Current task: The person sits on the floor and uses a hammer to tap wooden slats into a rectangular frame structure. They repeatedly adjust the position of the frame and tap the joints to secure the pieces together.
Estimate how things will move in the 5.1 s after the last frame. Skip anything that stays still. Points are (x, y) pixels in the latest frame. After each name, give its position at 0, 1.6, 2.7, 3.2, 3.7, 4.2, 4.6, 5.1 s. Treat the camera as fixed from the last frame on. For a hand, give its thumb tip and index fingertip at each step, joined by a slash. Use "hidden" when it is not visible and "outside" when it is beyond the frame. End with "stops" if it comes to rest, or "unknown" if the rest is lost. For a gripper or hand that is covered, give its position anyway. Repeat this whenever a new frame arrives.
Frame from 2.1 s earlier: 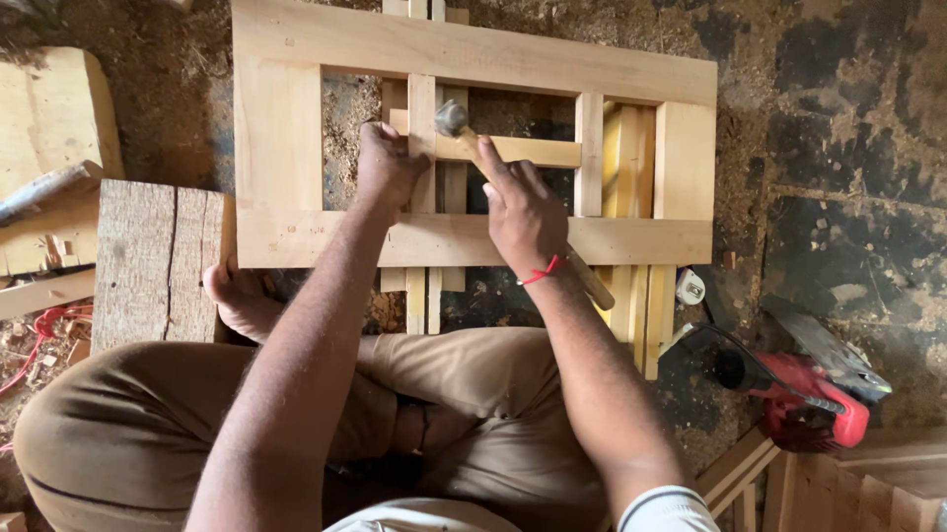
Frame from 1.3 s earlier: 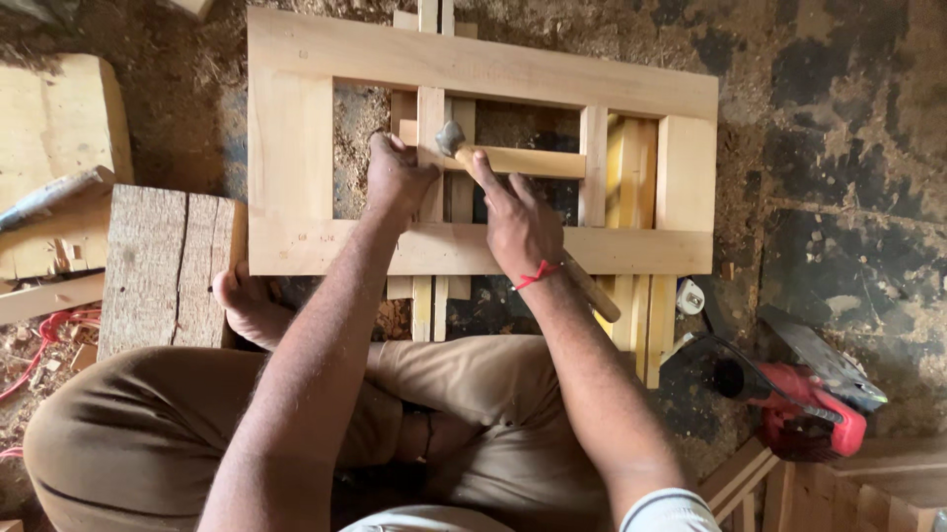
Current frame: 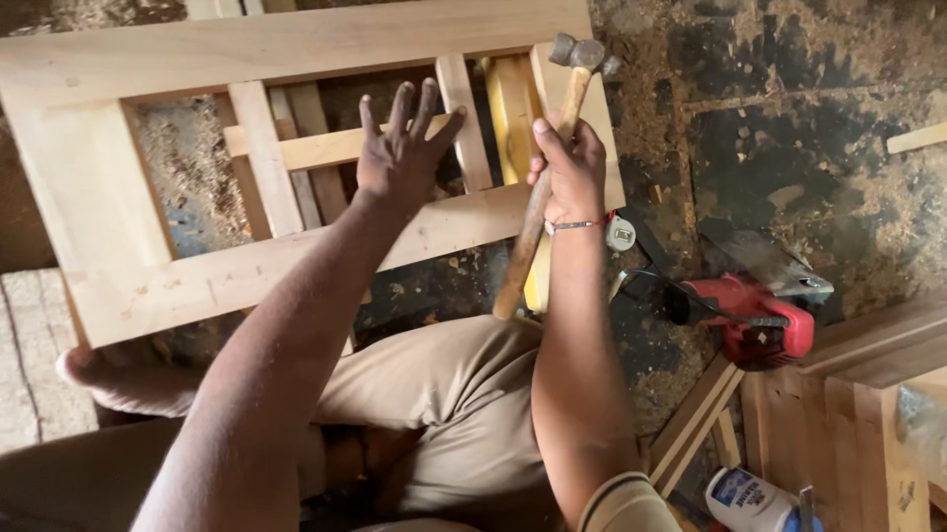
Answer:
wooden frame with slats: (318, 151) (401, 78) (375, 58) (373, 59) (367, 61) (368, 163) (341, 232) (336, 214)
wooden-handled hammer: (550, 166) (660, 112) (656, 109) (649, 113) (648, 114) (676, 206) (635, 277) (615, 223)
left hand: (422, 170)/(457, 112) (400, 51)/outside (473, 85)/(461, 39) (510, 74)/(462, 72) (508, 68)/(471, 53) (485, 158)/(466, 136) (473, 254)/(448, 195) (478, 246)/(447, 191)
right hand: (540, 122)/(550, 124) outside (660, 10)/outside (657, 11)/outside (657, 11)/outside (626, 218)/(666, 185) (615, 292)/(644, 245) (531, 205)/(507, 140)

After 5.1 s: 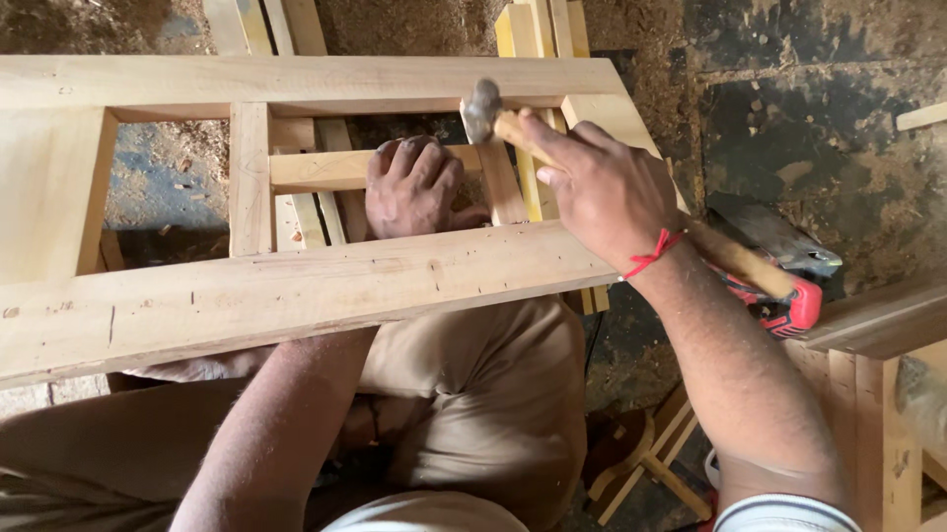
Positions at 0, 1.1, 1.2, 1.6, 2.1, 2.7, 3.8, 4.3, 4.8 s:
wooden frame with slats: (348, 185) (380, 88) (387, 33) (373, 3) (356, 8) hidden (364, 14) (357, 7) (366, 12)
wooden-handled hammer: (621, 192) (786, 158) (737, 150) (581, 167) (572, 173) (489, 144) (467, 146) (469, 148) (469, 155)
left hand: (486, 218)/(456, 162) (481, 83)/(454, 56) (505, 53)/(483, 25) (497, 19)/outside (513, 14)/(481, 8) unknown
right hand: (539, 175)/(517, 107) (772, 171)/(861, 126) (763, 169)/(811, 135) (653, 127)/(640, 124) (634, 133)/(629, 119) (489, 106)/(526, 94) (469, 101)/(509, 78) (483, 109)/(502, 104) (482, 113)/(489, 121)

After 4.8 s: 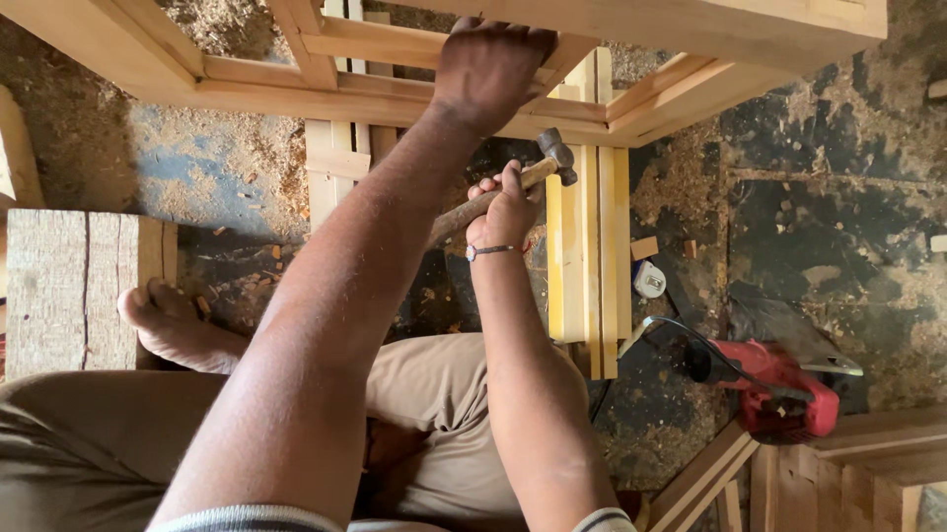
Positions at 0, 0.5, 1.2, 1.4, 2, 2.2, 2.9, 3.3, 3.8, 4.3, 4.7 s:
wooden frame with slats: (422, 52) (418, 37) (417, 36) (418, 27) (421, 42) (426, 41) (421, 46) (414, 45) (358, 57) (370, 76) (366, 51)
wooden-handled hammer: (496, 195) (493, 183) (494, 187) (491, 189) (498, 177) (502, 179) (494, 184) (493, 185) (458, 204) (392, 249) (392, 249)
left hand: (541, 86)/(538, 43) (520, 55)/(537, 34) (540, 59)/(532, 30) (546, 56)/(537, 28) (521, 64)/(548, 31) (518, 62)/(542, 32) (522, 69)/(537, 28) (547, 57)/(526, 44) (495, 63)/(476, 23) (353, 157)/(342, 104) (334, 103)/(232, 74)
right hand: (514, 158)/(521, 166) (497, 153)/(510, 159) (496, 152)/(510, 159) (497, 152)/(511, 159) (490, 140)/(532, 121) (494, 141)/(540, 123) (489, 143)/(527, 130) (496, 148)/(515, 144) (452, 168)/(448, 163) (442, 174)/(440, 190) (569, 141)/(542, 116)

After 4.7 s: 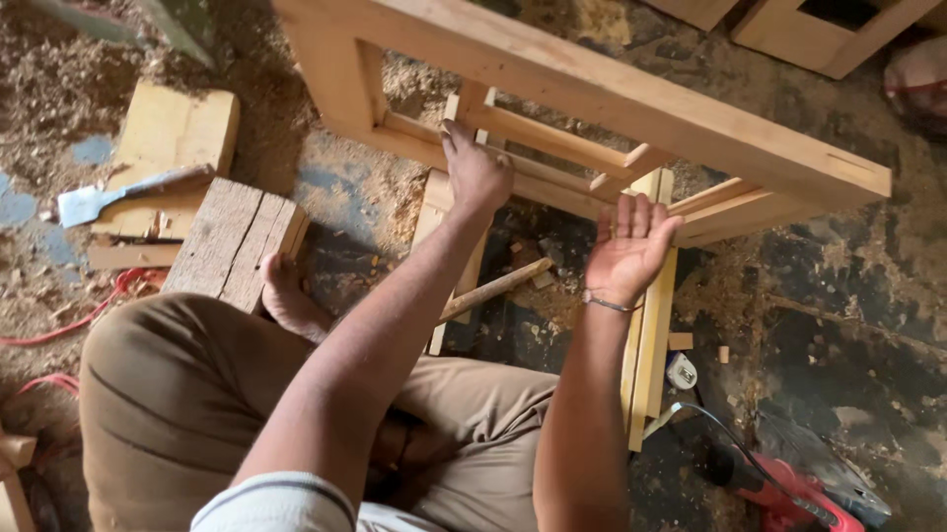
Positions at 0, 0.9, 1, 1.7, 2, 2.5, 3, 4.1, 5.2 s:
wooden frame with slats: (555, 133) (579, 129) (575, 129) (525, 200) (509, 217) (510, 215) (501, 217) (526, 175) (497, 227)
wooden-handled hammer: (496, 290) (496, 290) (496, 290) (496, 290) (496, 290) (540, 260) (487, 395) (409, 365) (409, 365)
left hand: (505, 160)/(445, 125) (505, 121)/(462, 82) (503, 111)/(470, 64) (466, 196)/(481, 169) (449, 197)/(467, 184) (433, 187)/(441, 190) (445, 202)/(457, 220) (474, 228)/(478, 199) (363, 296)/(360, 279)
right hand: (681, 226)/(657, 207) (653, 204)/(647, 186) (647, 202)/(640, 184) (683, 280)/(657, 257) (548, 335)/(562, 319) (523, 266)/(515, 264) (490, 373)/(488, 361) (607, 220)/(612, 164) (504, 318)/(531, 253)

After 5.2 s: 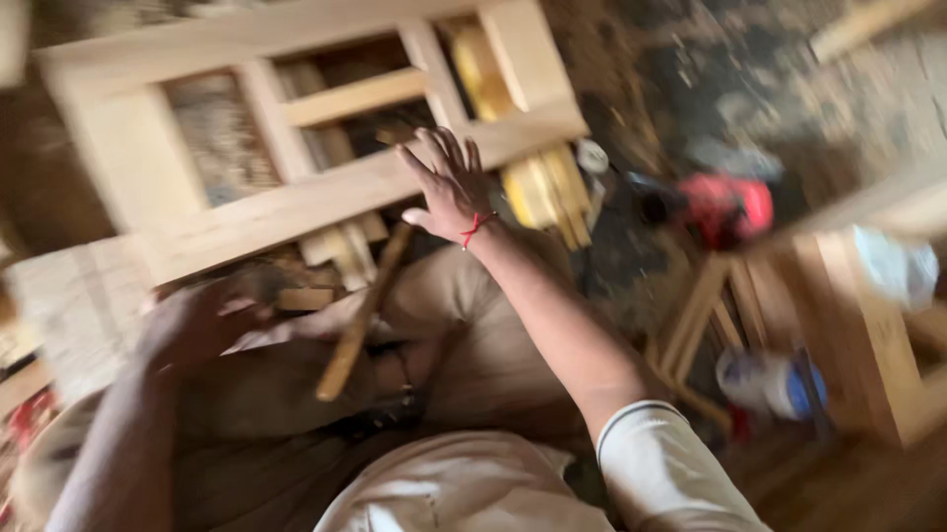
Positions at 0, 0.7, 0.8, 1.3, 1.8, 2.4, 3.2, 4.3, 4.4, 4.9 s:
white glue jar: (762, 384) (724, 346) (752, 379) (759, 430) (614, 297) stops
blue jar lid: (806, 392) (761, 342) (790, 379) (800, 432) (646, 297) (678, 306) (632, 346) stops
flat metal strip: (812, 392) (760, 328) (792, 364) (817, 415) (650, 281) (703, 316) (706, 332) (681, 335) (711, 358) (705, 372)
left hand: (265, 283)/(249, 268) (375, 250)/(367, 227) (372, 248)/(364, 224) (248, 305)/(233, 265) (341, 458)/(331, 407) (224, 402)/(212, 377) (204, 372)/(194, 352) (221, 374)/(207, 353) (220, 374)/(207, 353) (235, 383)/(222, 354)
right hand: (409, 220)/(393, 145) (732, 354)/(784, 334) (739, 368)/(792, 349) (762, 431)/(838, 414) (619, 317)/(661, 270) (709, 305)/(678, 294) (704, 332)/(688, 306) (699, 345)/(678, 337) (713, 354)/(692, 344) (721, 371)/(699, 358)

